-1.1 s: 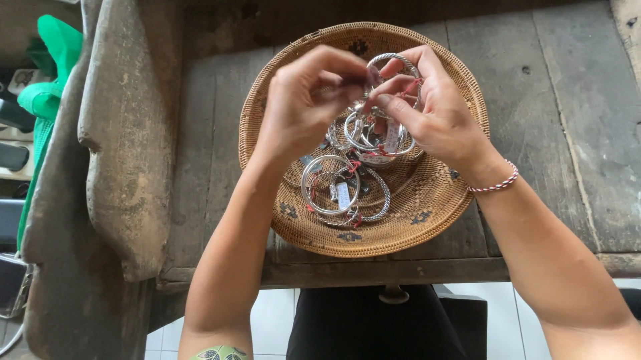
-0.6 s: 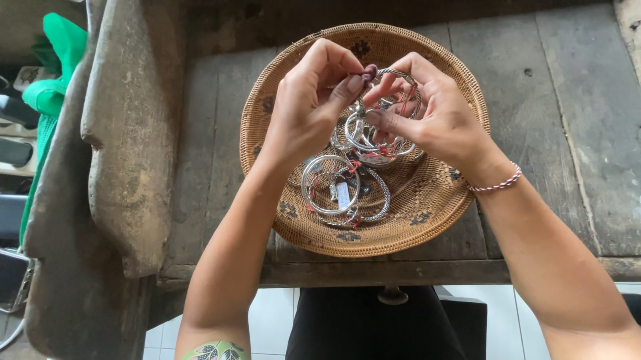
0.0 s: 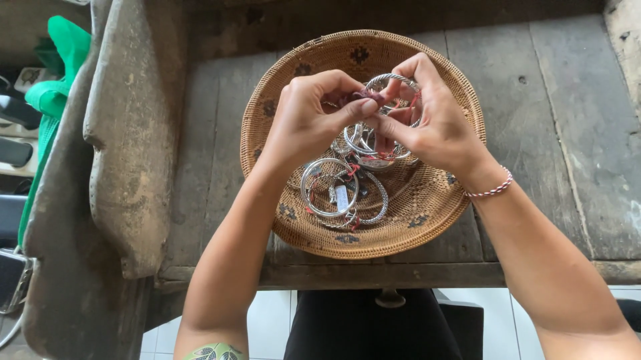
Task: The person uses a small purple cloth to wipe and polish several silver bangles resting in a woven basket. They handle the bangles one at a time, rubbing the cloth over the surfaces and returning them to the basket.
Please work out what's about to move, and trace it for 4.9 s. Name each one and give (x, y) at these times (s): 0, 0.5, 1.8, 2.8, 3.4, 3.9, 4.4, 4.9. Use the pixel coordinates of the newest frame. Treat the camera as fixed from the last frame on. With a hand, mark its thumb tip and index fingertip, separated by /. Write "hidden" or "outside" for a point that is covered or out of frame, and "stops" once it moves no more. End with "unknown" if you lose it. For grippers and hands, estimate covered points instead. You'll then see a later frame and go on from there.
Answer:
small purple cloth: (363, 96) (365, 88) (363, 91) (379, 94) (373, 92) (375, 90) (357, 78) (363, 85)
twisted silver bangle: (393, 99) (402, 91) (392, 101) (397, 102) (394, 103) (391, 105) (384, 79) (386, 97)
left hand: (378, 107)/(370, 100) (376, 97)/(372, 86) (377, 99)/(370, 93) (384, 101)/(379, 89) (383, 100)/(377, 82) (376, 91)/(369, 82) (367, 85)/(361, 96) (369, 89)/(362, 84)
right hand: (368, 121)/(397, 88) (375, 108)/(411, 81) (376, 128)/(401, 92) (367, 141)/(387, 93) (370, 129)/(394, 76) (369, 135)/(379, 75) (395, 85)/(398, 71) (380, 95)/(372, 74)

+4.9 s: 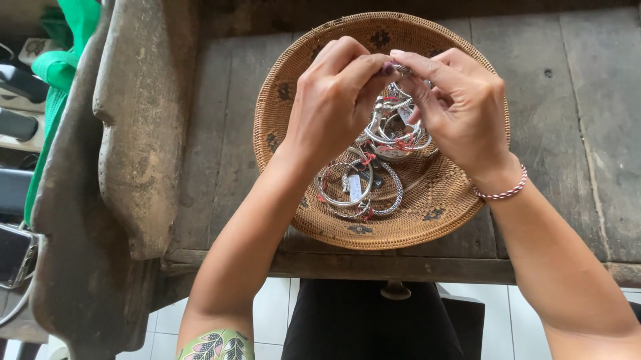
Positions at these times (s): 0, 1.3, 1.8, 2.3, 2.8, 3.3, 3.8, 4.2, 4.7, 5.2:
small purple cloth: (387, 68) (376, 58) (385, 65) (394, 83) (410, 84) (383, 84) (396, 77) (407, 79) (400, 84) (398, 76)
twisted silver bangle: (409, 82) (406, 61) (415, 63) (420, 96) (430, 85) (407, 109) (415, 96) (411, 101) (423, 88) (415, 92)
left hand: (393, 72)/(385, 66) (377, 55)/(381, 67) (382, 67)/(388, 65) (402, 86)/(391, 77) (400, 103)/(393, 91) (408, 87)/(390, 80) (398, 87)/(401, 74) (400, 81)/(405, 76) (396, 94)/(395, 89) (393, 85)/(394, 74)
right hand: (403, 80)/(395, 57) (409, 74)/(417, 32) (403, 85)/(424, 19) (423, 61)/(423, 87) (448, 45)/(442, 68) (408, 80)/(397, 105) (431, 63)/(429, 87) (428, 69)/(422, 95) (445, 66)/(438, 88) (436, 72)/(421, 104)

